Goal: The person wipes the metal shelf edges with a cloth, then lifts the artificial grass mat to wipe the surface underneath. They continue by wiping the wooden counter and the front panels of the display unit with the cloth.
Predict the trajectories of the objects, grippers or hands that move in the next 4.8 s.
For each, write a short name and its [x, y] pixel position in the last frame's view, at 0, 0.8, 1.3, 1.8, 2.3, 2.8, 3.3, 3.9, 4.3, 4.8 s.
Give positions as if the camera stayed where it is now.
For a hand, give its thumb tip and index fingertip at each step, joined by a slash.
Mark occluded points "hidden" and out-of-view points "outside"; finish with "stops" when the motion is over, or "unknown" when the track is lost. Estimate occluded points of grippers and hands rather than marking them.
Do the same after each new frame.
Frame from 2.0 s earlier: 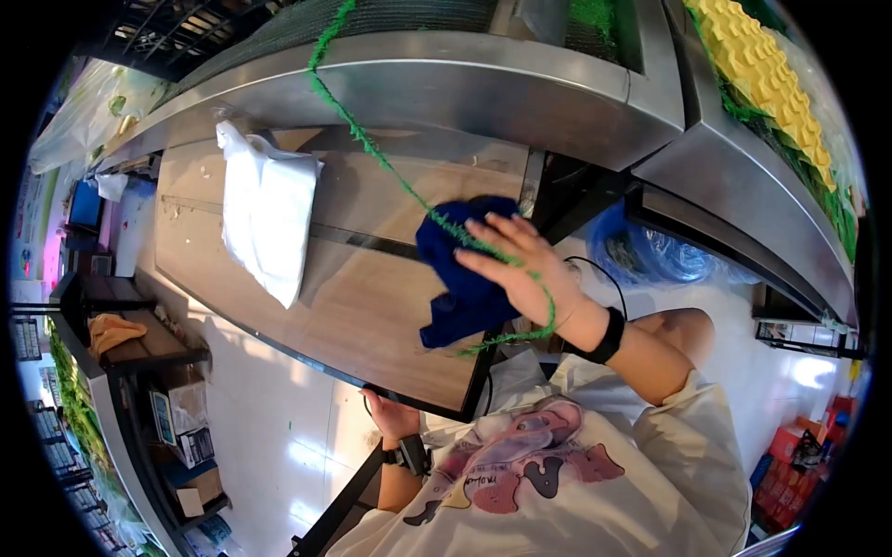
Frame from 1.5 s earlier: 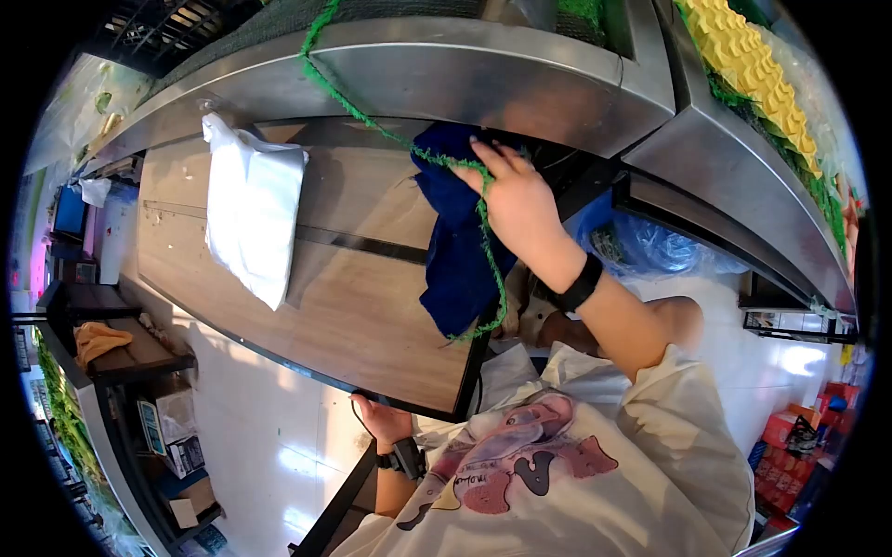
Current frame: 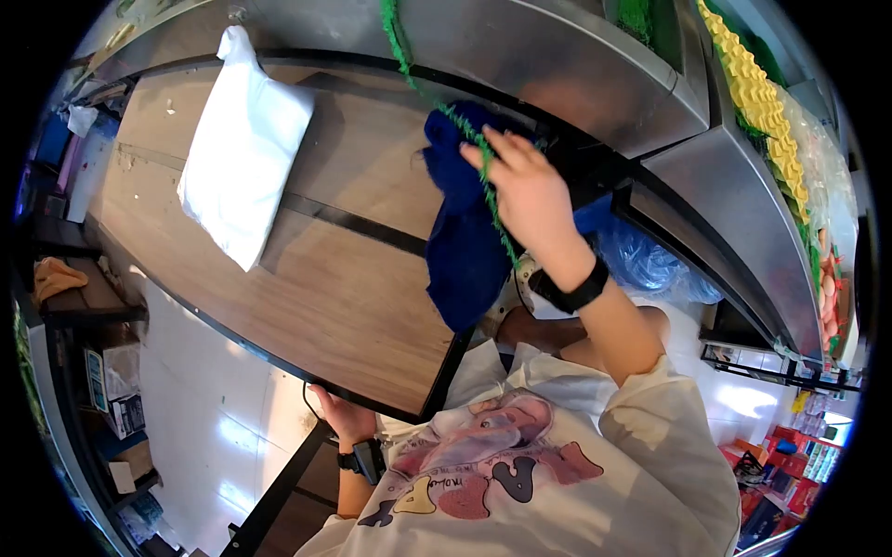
dark blue cloth: [467, 216] [418, 263] [418, 264] [435, 242] [432, 248] [410, 267] [403, 267] [399, 270] [400, 258] [406, 209]
black-framed wooden panel: [309, 220] [295, 210] [287, 212] [281, 195] [286, 200] [308, 217] [322, 209] [320, 212] [321, 206] [335, 196]
left hand: [310, 385]/[324, 357] [310, 376]/[327, 349] [309, 375]/[328, 349] [319, 349]/[350, 330] [319, 338]/[348, 322] [316, 347]/[340, 329] [319, 339]/[350, 322] [327, 326]/[351, 309] [341, 304]/[358, 287] [351, 285]/[367, 274]
right hand: [507, 173]/[469, 147] [449, 244]/[403, 230] [447, 238]/[405, 228] [449, 216]/[421, 204] [437, 229]/[418, 215] [426, 249]/[392, 239] [429, 256]/[389, 246] [428, 259]/[384, 248] [425, 252]/[389, 243] [437, 195]/[402, 186]

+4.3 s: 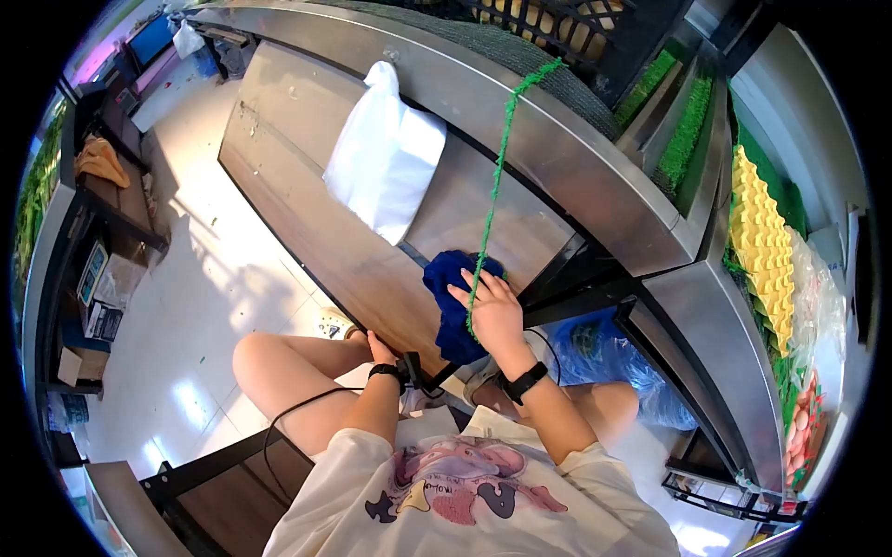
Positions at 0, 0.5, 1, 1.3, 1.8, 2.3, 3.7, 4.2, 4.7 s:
dark blue cloth: [456, 301] [477, 266] [478, 262] [483, 261] [492, 270] [494, 273] [468, 298] [471, 295] [505, 285]
black-framed wooden panel: [386, 240] [397, 230] [404, 223] [402, 216] [404, 214] [415, 224] [416, 227] [419, 213] [426, 211]
left hand: [369, 327]/[387, 320] [382, 315]/[397, 312] [409, 299]/[424, 298] [418, 294]/[431, 295] [422, 285]/[434, 292] [426, 293]/[436, 297] [441, 328]/[438, 310] [449, 303]/[450, 305] [454, 291]/[456, 293]
right hand: [476, 303]/[453, 287] [503, 265]/[482, 248] [507, 273]/[485, 258] [510, 275]/[489, 261] [513, 284]/[497, 274] [520, 288]/[501, 276] [501, 305]/[478, 287] [501, 305]/[482, 289] [537, 304]/[516, 281]

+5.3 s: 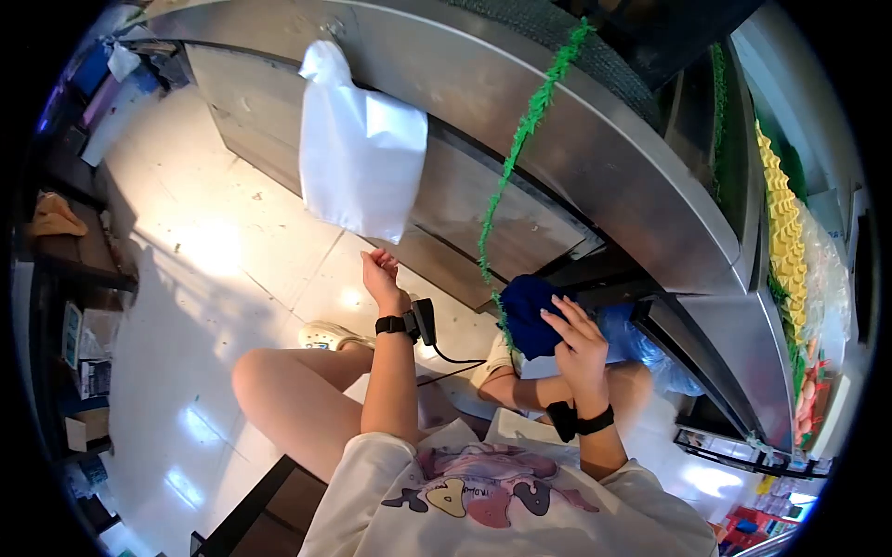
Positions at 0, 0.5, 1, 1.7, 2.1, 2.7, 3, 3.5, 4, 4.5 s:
dark blue cloth: [530, 315] [570, 289] [539, 237] [467, 243] [519, 243] [522, 244] [524, 239] [403, 188] [434, 227] [441, 199]
bunch of white plastic bags: [360, 150] [362, 147] [284, 121] [310, 125] [314, 123] [323, 131] [327, 131] [276, 128] [284, 133] [253, 126]
left hand: [366, 252]/[380, 249] [417, 177]/[356, 112] [286, 156]/[260, 122] [269, 169]/[255, 142] [268, 170]/[254, 144] [273, 173]/[259, 146] [272, 177]/[259, 149] [240, 172]/[230, 149] [237, 177]/[232, 155] [205, 160]/[208, 144]
right hand: [567, 337]/[546, 314] [594, 318]/[581, 297] [564, 251]/[551, 226] [479, 258]/[466, 247] [547, 250]/[529, 225] [550, 251]/[533, 233] [550, 250]/[534, 222] [396, 192]/[389, 184] [437, 228]/[424, 222] [458, 195]/[434, 179]

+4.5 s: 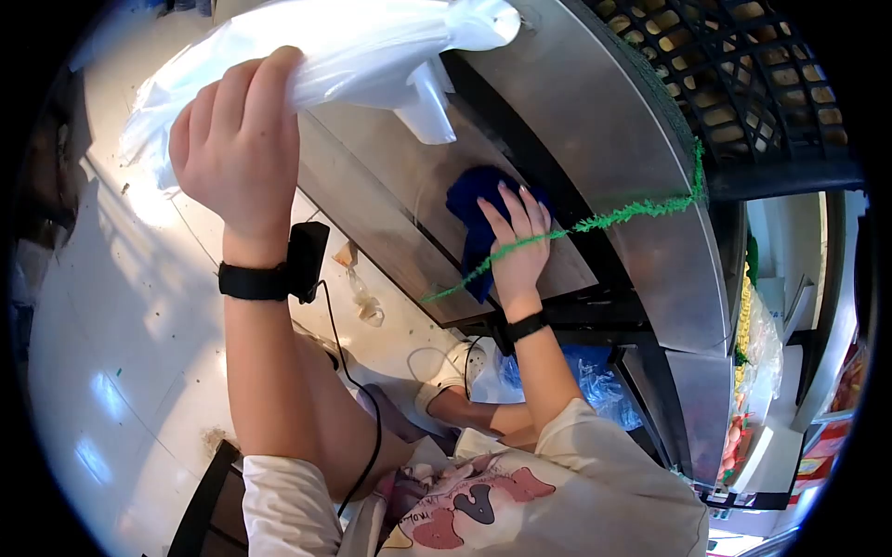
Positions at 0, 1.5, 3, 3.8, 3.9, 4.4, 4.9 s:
dark blue cloth: [488, 223] [438, 279] [379, 173] [391, 265] [388, 256] [344, 168] [340, 182]
bunch of white plastic bags: [321, 65] [318, 103] [294, 140] [213, 120] [216, 115] [283, 100] [275, 93]
left hand: [271, 79]/[292, 58] [288, 102]/[301, 80] [297, 113]/[307, 96] [277, 99]/[292, 81] [279, 99]/[293, 81] [278, 89]/[294, 82] [280, 90]/[296, 86]
right hand: [505, 224]/[487, 201] [451, 293]/[435, 280] [396, 173]/[385, 161] [396, 268]/[390, 257] [391, 255]/[385, 244] [356, 186]/[354, 171] [338, 166]/[339, 166]

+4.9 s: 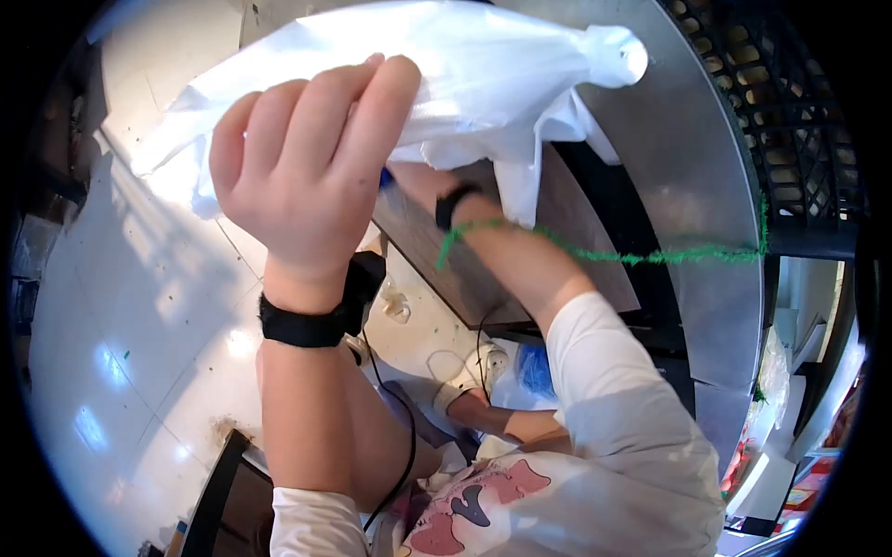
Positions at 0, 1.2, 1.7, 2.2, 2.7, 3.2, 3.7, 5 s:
dark blue cloth: [386, 177] [389, 202] [386, 179] [417, 269] [443, 341] [295, 258] [358, 173] [392, 22]
bunch of white plastic bags: [418, 92] [434, 109] [438, 100] [499, 145] [501, 157] [490, 147] stops
left hand: [367, 76]/[394, 75] [377, 101]/[400, 77] [362, 91]/[398, 77] [457, 192]/[464, 151] [533, 213]/[494, 140] [521, 251]/[505, 178] [69, 173]/[110, 124] [93, 271]/[132, 221]
right hand: [386, 160]/[386, 159] [390, 228]/[388, 215] [405, 168]/[406, 160] [417, 258]/[413, 252] [447, 335]/[437, 330] [306, 261]/[301, 244] [371, 172]/[345, 140] [391, 38]/[390, 24]

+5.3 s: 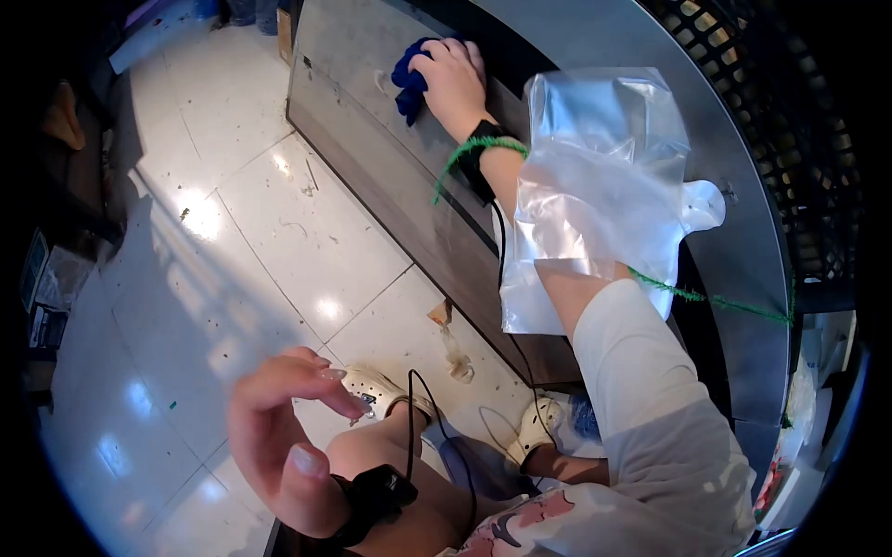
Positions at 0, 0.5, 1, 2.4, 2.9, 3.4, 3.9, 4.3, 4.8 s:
dark blue cloth: [417, 74] [435, 191] [439, 268] [465, 377] [586, 422] [644, 455] [668, 466] [663, 470] [674, 468]
left hand: [314, 458]/[315, 373] [301, 453]/[300, 376] [281, 465]/[276, 391] [260, 477]/[263, 401] [356, 434]/[365, 379] [548, 349]/[540, 338] [652, 413]/[638, 414] [678, 466]/[684, 457] [485, 504]/[476, 457]
right hand: [428, 82]/[416, 67] [430, 197]/[427, 193] [431, 264]/[431, 261] [465, 382]/[464, 360] [596, 435]/[583, 418] [652, 468]/[646, 454] [663, 474]/[658, 457] [655, 484]/[647, 467] [651, 488]/[641, 470]

